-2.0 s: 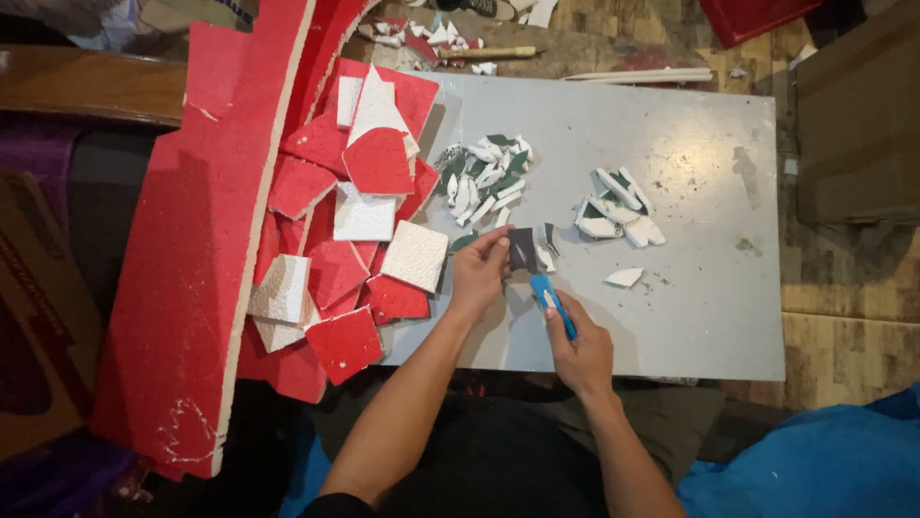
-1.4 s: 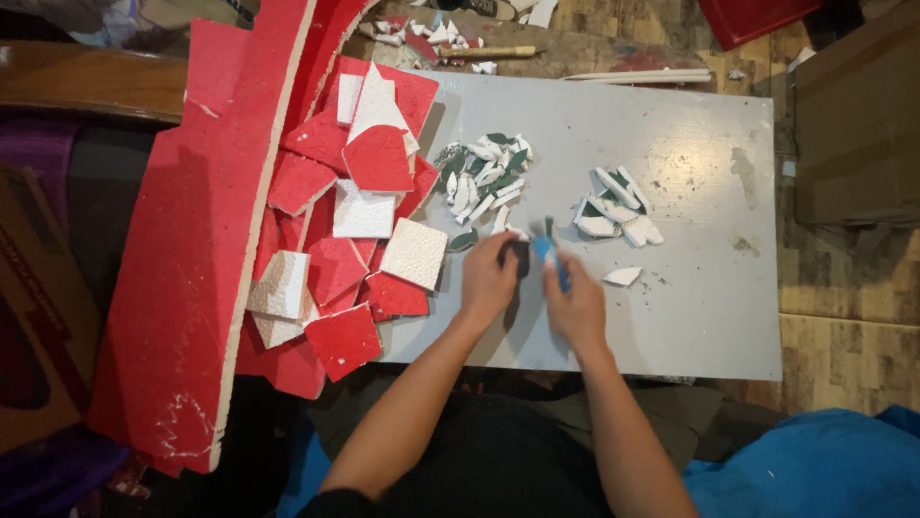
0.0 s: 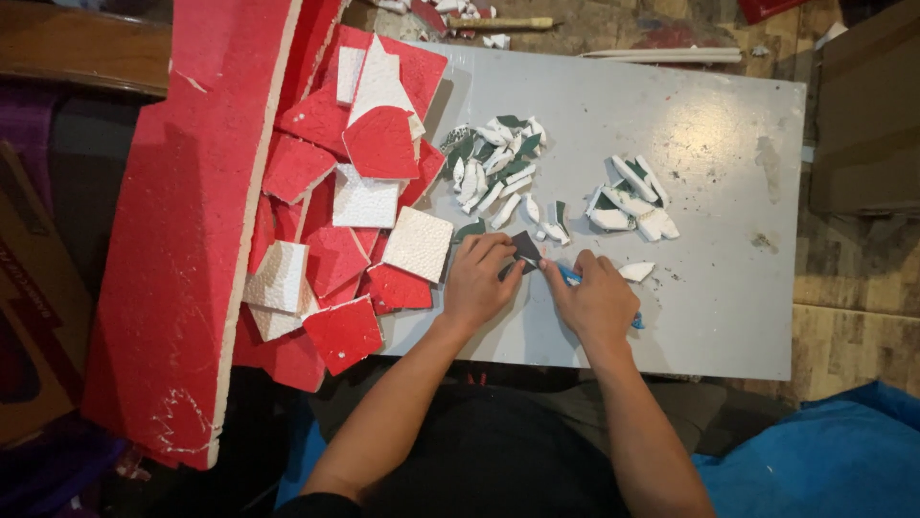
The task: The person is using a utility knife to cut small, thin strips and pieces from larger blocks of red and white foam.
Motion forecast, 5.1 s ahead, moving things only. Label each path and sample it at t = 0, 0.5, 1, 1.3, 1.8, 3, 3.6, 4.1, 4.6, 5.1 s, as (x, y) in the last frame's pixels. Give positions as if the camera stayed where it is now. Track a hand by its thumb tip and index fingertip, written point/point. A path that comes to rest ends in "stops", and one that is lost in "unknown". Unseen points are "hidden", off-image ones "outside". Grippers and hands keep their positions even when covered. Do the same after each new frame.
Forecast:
left hand: (523, 260)/(514, 251) (524, 264)/(514, 253) (522, 264)/(510, 260) (520, 265)/(504, 266) (522, 266)/(504, 268) (520, 264)/(514, 262) (522, 270)/(501, 271) stops
right hand: (544, 263)/(577, 279) (538, 265)/(575, 283) (545, 265)/(580, 283) (545, 256)/(576, 274) (543, 269)/(581, 286) (568, 282)/(546, 263) stops

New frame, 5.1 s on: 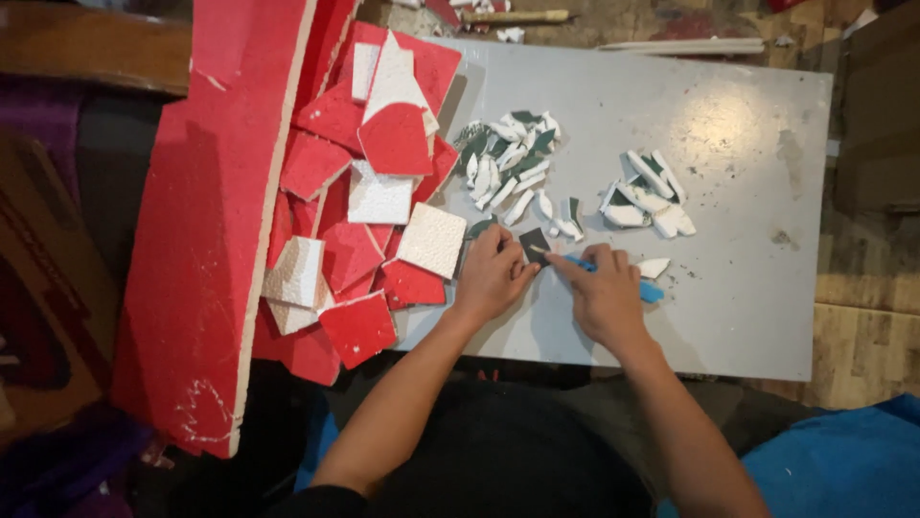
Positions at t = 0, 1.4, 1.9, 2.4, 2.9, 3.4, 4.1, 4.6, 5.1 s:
blue utility knife: (588, 265) (653, 285) (574, 227) (598, 272) (593, 285) (572, 264) (663, 273) (597, 300) (580, 287)
black sandpaper square: (535, 246) hidden (657, 319) stops
green and white foam leaf: (653, 268) (653, 268) (653, 268) (653, 268) (653, 268) (653, 268) (643, 270) (578, 256) (553, 235)
thin green foam leaf: (482, 226) (482, 226) (482, 226) (482, 226) (491, 226) (495, 220) (502, 211) stops
left hand: (536, 266)/(509, 273) (573, 248)/(574, 208) (545, 243)/(539, 232) (558, 261)/(555, 259) (510, 251)/(505, 235) (517, 240)/(514, 226) (529, 251)/(524, 241) (573, 272)/(573, 243) (548, 246)/(543, 225)
right hand: (577, 279)/(553, 262) (626, 280)/(643, 268) (571, 237)/(573, 217) (563, 273)/(566, 253) (568, 284)/(574, 273) (556, 271)/(568, 259) (643, 286)/(659, 253) (586, 258)/(576, 260) (572, 267)/(574, 239)

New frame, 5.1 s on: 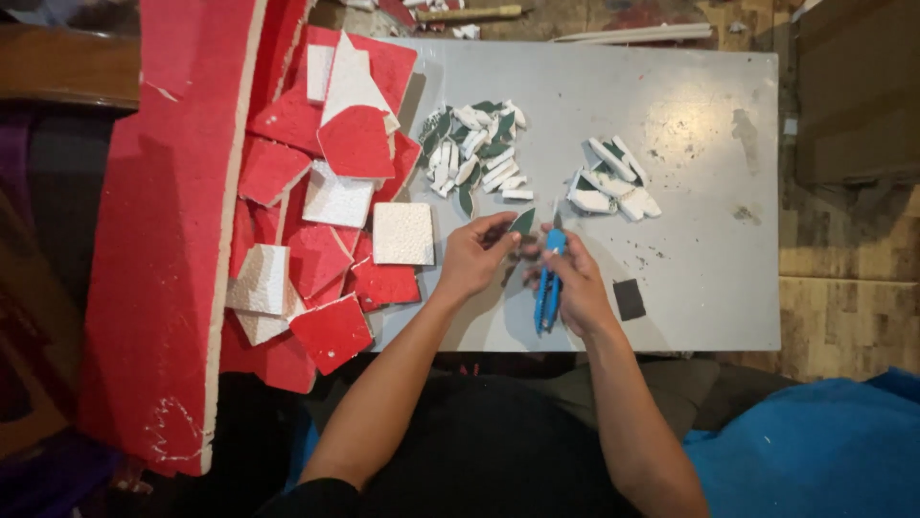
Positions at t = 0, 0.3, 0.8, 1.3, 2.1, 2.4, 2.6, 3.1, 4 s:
blue utility knife: (551, 273) (565, 256) (553, 272) (561, 266) (546, 267) (546, 266) (540, 267) (539, 264) (536, 260)
left hand: (518, 236)/(512, 215) (522, 245)/(525, 229) (522, 240)/(508, 223) (519, 238)/(512, 221) (516, 229)/(516, 215) stops
right hand: (542, 254)/(543, 227) (542, 243)/(548, 233) (531, 255)/(538, 246) (563, 273)/(573, 241) (541, 278)/(545, 245) (541, 277)/(546, 244) (537, 278)/(543, 247) stops

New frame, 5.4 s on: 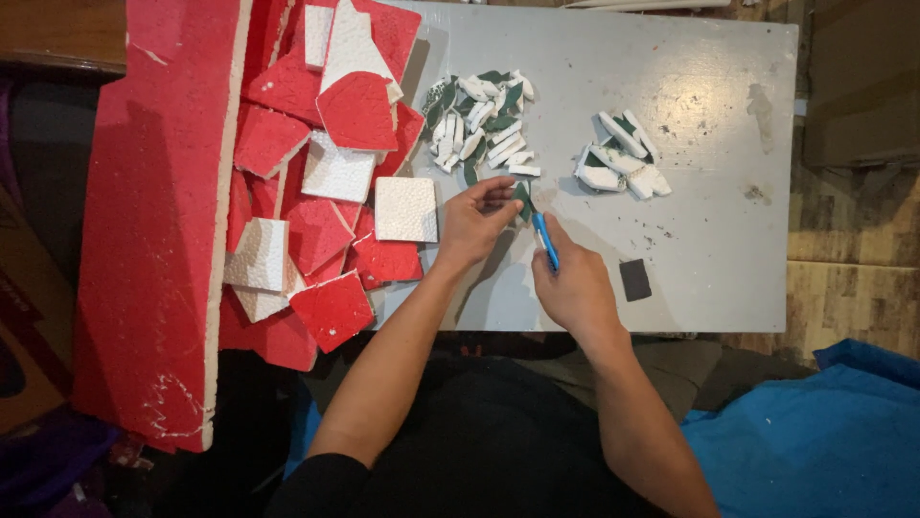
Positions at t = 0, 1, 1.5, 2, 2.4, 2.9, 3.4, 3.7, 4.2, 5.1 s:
blue utility knife: (545, 239) (548, 244) (544, 242) (541, 239) (537, 240) (538, 236) (539, 238) (536, 238) (535, 237) (567, 254)
left hand: (523, 203)/(512, 181) (517, 200)/(510, 178) (510, 197)/(508, 179) stops
right hand: (541, 255)/(548, 221) (545, 262)/(546, 225) (537, 259)/(541, 217) (538, 255)/(540, 219) (534, 257)/(537, 222) (533, 252)/(539, 213) (537, 254)/(539, 218) (535, 251)/(537, 220) (533, 252)/(535, 219) (568, 272)/(574, 241)

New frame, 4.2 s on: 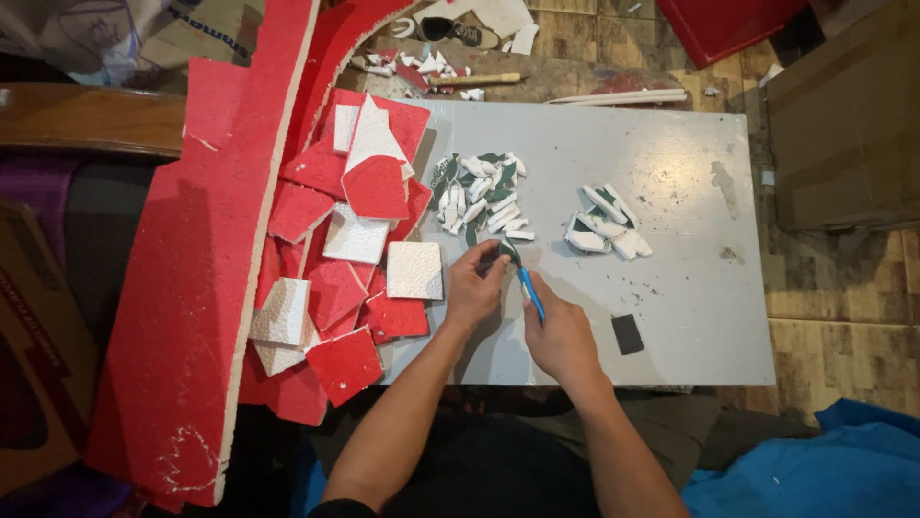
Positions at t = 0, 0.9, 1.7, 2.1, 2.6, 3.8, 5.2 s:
blue utility knife: (530, 291) (560, 306) (550, 307) (550, 307) (551, 309) (546, 305) (548, 314)
green and white foam leaf: (509, 252) (507, 252) (516, 264) stops
left hand: (504, 257)/(500, 243) (507, 257)/(498, 234) (517, 267)/(513, 254) (518, 268)/(518, 257) (518, 267)/(518, 258) (523, 269)/(523, 261) (518, 269)/(522, 265)
right hand: (529, 304)/(530, 275) (561, 322)/(566, 295) (548, 324)/(555, 295) (552, 321)/(555, 294) (553, 325)/(556, 299) (550, 316)/(546, 292) (544, 337)/(551, 294)

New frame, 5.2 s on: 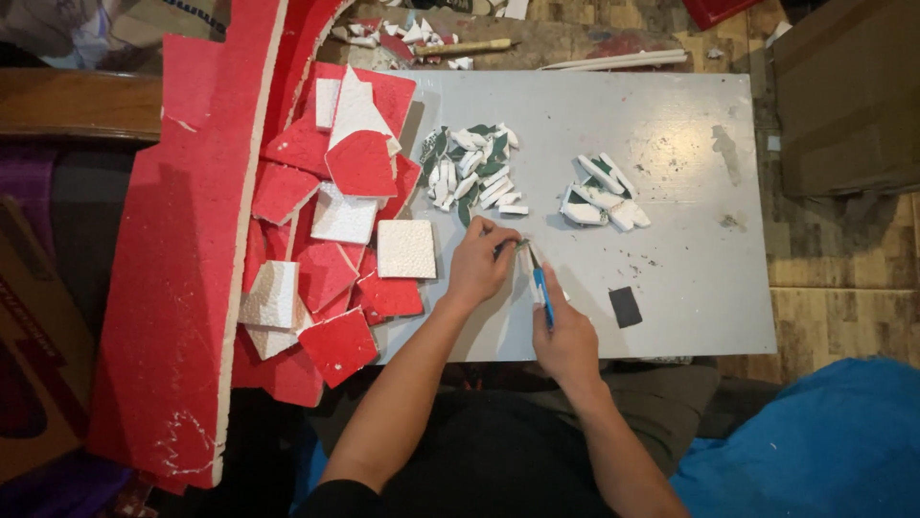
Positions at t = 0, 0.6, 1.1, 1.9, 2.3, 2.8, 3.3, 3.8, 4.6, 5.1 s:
blue utility knife: (542, 288) (531, 273) (533, 270) (543, 274) (543, 280) (545, 281) (538, 279) (533, 271) stops
right hand: (539, 311)/(546, 268) (534, 301)/(536, 261) (538, 300)/(540, 257) (539, 289)/(547, 254) (540, 294)/(548, 262) (540, 299)/(550, 262) (535, 294)/(538, 256) stops

